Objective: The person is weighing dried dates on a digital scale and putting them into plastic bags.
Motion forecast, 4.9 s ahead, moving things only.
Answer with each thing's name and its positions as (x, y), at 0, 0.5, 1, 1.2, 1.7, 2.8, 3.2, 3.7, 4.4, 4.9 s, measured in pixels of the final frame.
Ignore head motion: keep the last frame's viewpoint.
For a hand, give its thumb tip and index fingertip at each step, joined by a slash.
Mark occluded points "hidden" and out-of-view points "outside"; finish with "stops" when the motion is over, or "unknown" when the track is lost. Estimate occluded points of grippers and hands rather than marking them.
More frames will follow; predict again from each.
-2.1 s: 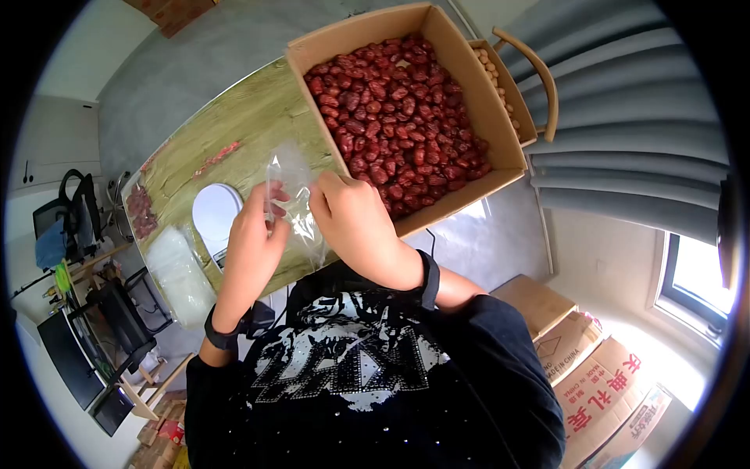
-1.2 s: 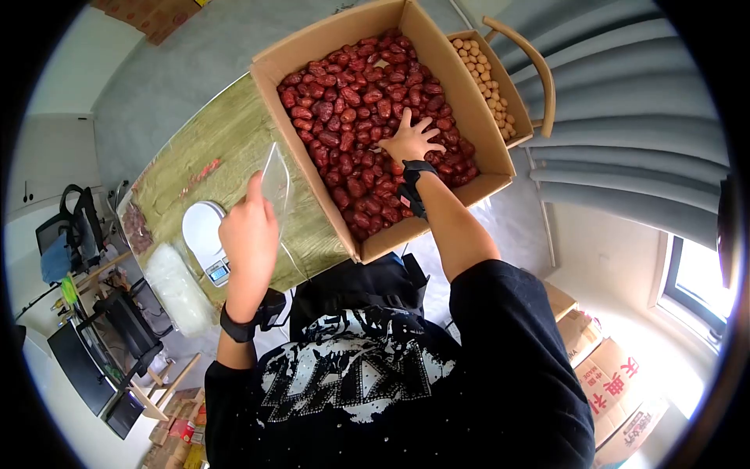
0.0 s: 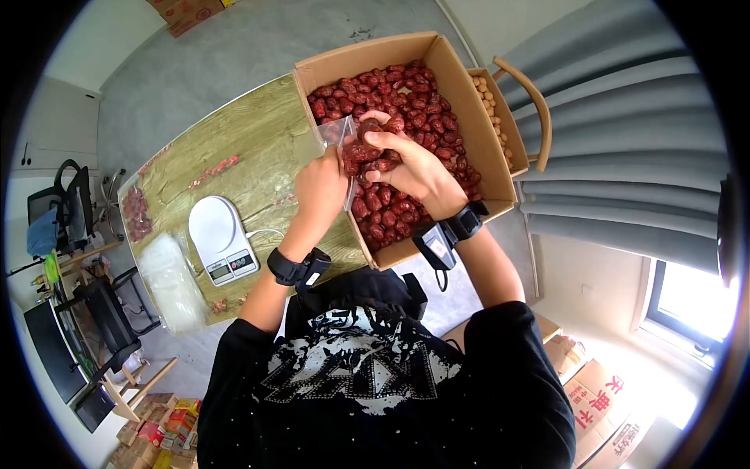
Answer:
clear zip bag: (328, 150) (334, 146) (317, 158) (318, 156) (320, 152) (351, 141) (342, 145) (340, 148) (337, 160) (329, 146)
handful of red dates: (373, 147) (381, 159) (396, 168) (392, 164) (351, 148) (350, 139) (340, 142) (340, 145) hidden hidden
handful of red dates: hidden hidden hidden hidden hidden hidden hidden (427, 138) (346, 141) (327, 143)
left hand: (341, 151)/(337, 160) (357, 148)/(351, 149) (374, 153)/(367, 138) (371, 150)/(362, 134) (356, 140)/(353, 141) (330, 126)/(331, 131) (322, 134)/(321, 141) (322, 141)/(322, 144) (319, 135)/(322, 142) (307, 138)/(311, 148)
right hand: (372, 134)/(366, 119) (374, 157)/(367, 140) (386, 145)/(375, 148) (381, 143)/(370, 144) (377, 152)/(363, 132) (387, 143)/(386, 125) (405, 156)/(428, 124) (424, 137)/(429, 131) (343, 132)/(336, 122) (324, 156)/(310, 120)

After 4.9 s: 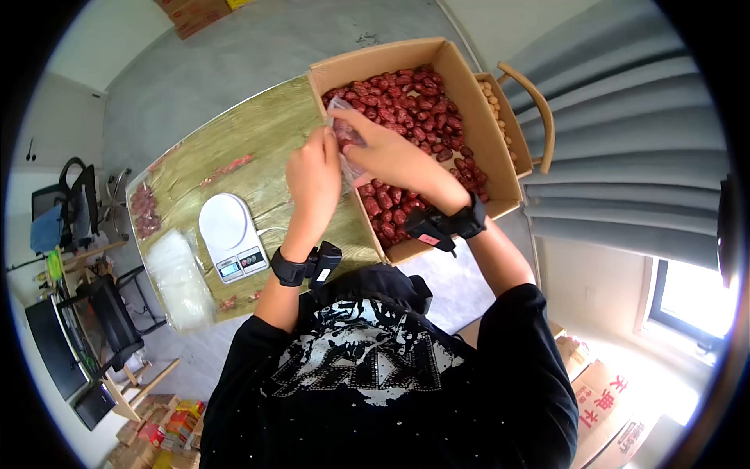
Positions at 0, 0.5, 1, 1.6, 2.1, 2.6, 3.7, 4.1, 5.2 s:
clear zip bag: (347, 143) (348, 142) (370, 157) (300, 202) (205, 221) (214, 209) (214, 209) (214, 209) (278, 216)
left hand: (328, 134)/(331, 144) (330, 133)/(338, 128) (297, 105)/(301, 94) (240, 231)/(251, 220) (173, 215)/(184, 213) (197, 216)/(194, 209) (164, 272)/(171, 268) (165, 270)/(171, 267) (215, 231)/(220, 223)
right hand: (346, 150)/(332, 116) (375, 175)/(381, 173) (406, 145)/(405, 151) (351, 190)/(349, 186) (214, 189)/(215, 194) (214, 212)/(225, 198) (295, 215)/(298, 213) (294, 220)/(296, 219) (211, 222)/(209, 205)

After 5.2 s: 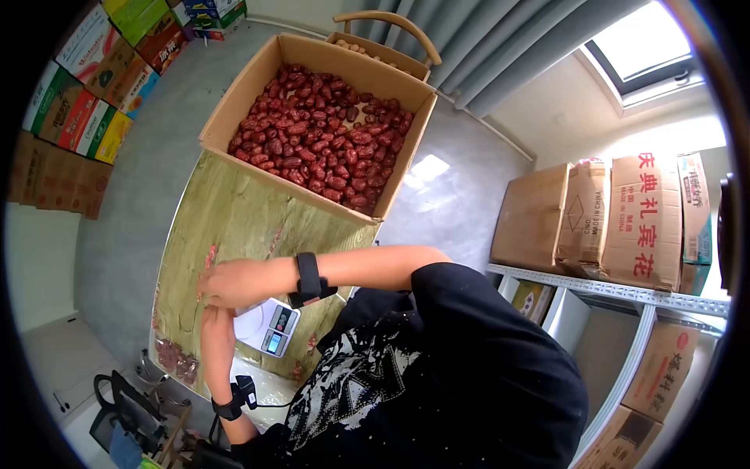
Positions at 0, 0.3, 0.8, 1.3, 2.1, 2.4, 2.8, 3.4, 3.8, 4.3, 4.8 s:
clear zip bag: (268, 263) (286, 247) (294, 217) (306, 221) (305, 233) (296, 247) (298, 238) (297, 238) (297, 238) (301, 242) (271, 291)
small handful of red dates: hidden hidden hidden (320, 124) (297, 216) (293, 237) hidden hidden hidden hidden hidden
small handful of red dates: hidden hidden hidden hidden hidden hidden hidden (345, 168) (291, 218) hidden hidden
left hand: (228, 313)/(227, 303) (272, 254)/(273, 246) (303, 234)/(308, 219) (302, 236)/(304, 222) (304, 251)/(304, 236) (302, 261)/(301, 247) (303, 266)/(302, 252) (298, 262)/(296, 247) (298, 264)/(296, 251) (278, 258)/(263, 228) (250, 334)/(247, 331)
right hand: (216, 304)/(206, 294) (291, 242)/(287, 233) (321, 148)/(319, 121) (326, 130)/(323, 116) (301, 223)/(292, 220) (303, 235)/(288, 235) (342, 159)/(328, 148) (353, 170)/(341, 163) (300, 222)/(285, 212) (319, 228)/(319, 224) (284, 272)/(282, 266)

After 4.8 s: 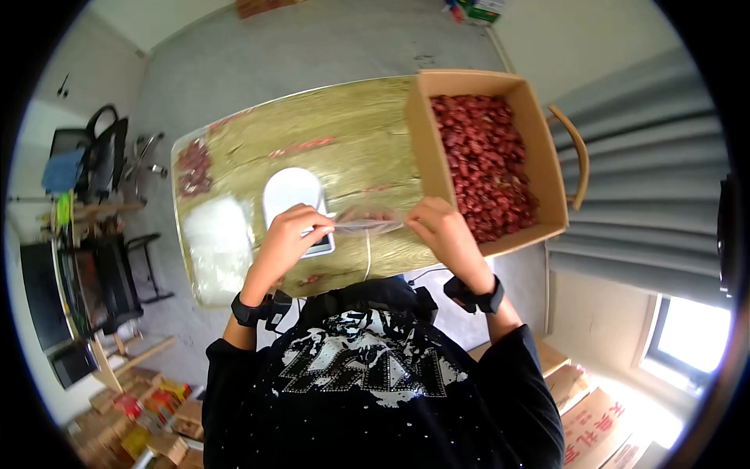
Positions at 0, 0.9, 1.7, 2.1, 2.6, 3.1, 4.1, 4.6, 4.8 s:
clear zip bag: (369, 220) (290, 184) (289, 181) (289, 181) (289, 181) (292, 184) (290, 195) stops
left hand: (328, 230)/(328, 225) (249, 153)/(251, 152) (202, 209)/(210, 207) (201, 236)/(209, 233) (212, 219)/(218, 216) (258, 157)/(257, 143) (259, 160)/(258, 160) (247, 168)/(247, 168) (247, 166)/(247, 167)
right hand: (412, 224)/(415, 219) (301, 141)/(302, 141) (356, 196)/(358, 201) (373, 224)/(371, 226) (351, 208)/(353, 205) (274, 139)/(275, 140) (281, 178)/(280, 183) (264, 180)/(268, 182) (266, 185)/(265, 184)

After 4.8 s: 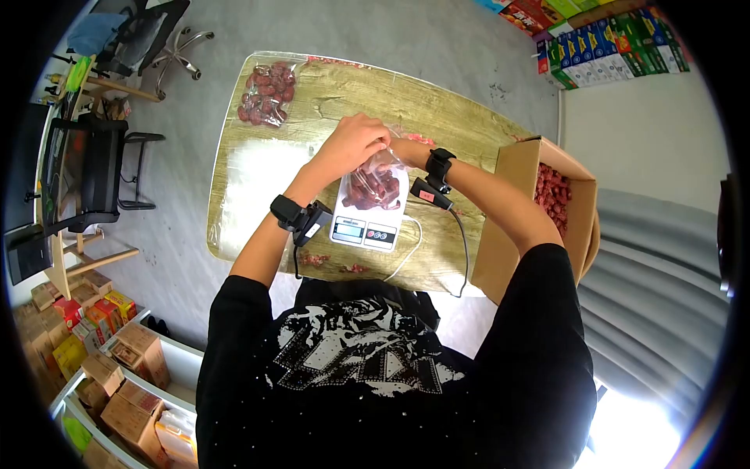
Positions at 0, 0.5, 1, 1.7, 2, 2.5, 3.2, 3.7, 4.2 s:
clear zip bag: (375, 177) (376, 180) (378, 180) (377, 189) (377, 193) (376, 197) (373, 197) (368, 202) (370, 202)
left hand: (385, 145)/(382, 144) (388, 154)/(386, 151) (389, 155)/(387, 150) (390, 153)/(387, 150) (390, 155)/(388, 152) (392, 156)/(393, 153) (363, 181)/(357, 153) (355, 216)/(347, 186) (361, 209)/(352, 189)
right hand: (369, 163)/(364, 160) (378, 172)/(377, 169) (379, 167)/(375, 161) (392, 184)/(388, 180) (404, 184)/(403, 182) (393, 194)/(394, 197) (394, 208)/(376, 206) (383, 220)/(363, 207) (378, 213)/(377, 208)

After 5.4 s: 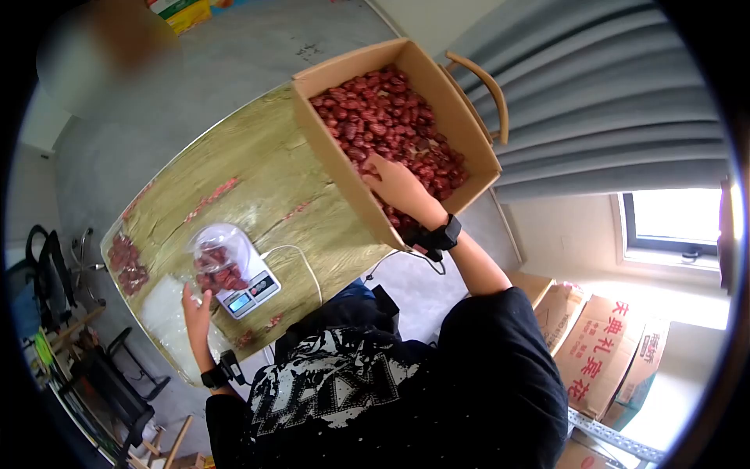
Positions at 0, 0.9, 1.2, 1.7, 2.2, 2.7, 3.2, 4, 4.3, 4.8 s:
dried red date: hidden hidden (390, 97) (204, 216) hidden hidden hidden hidden hidden hidden
left hand: (207, 291)/(188, 282) (205, 279)/(190, 268) (182, 286)/(170, 276) (192, 281)/(182, 267) (209, 282)/(202, 277) (187, 306)/(185, 302) (184, 320)/(184, 316) (193, 275)/(178, 262) (217, 274)/(193, 260) (217, 280)/(195, 266)
right hand: (366, 176)/(370, 174) (402, 103)/(401, 96) (385, 106)/(382, 93) (208, 229)/(205, 218) (223, 265)/(225, 235) (254, 238)/(261, 227) (257, 229)/(262, 222) (192, 221)/(190, 223) (201, 244)/(200, 237) (239, 180)/(231, 163)

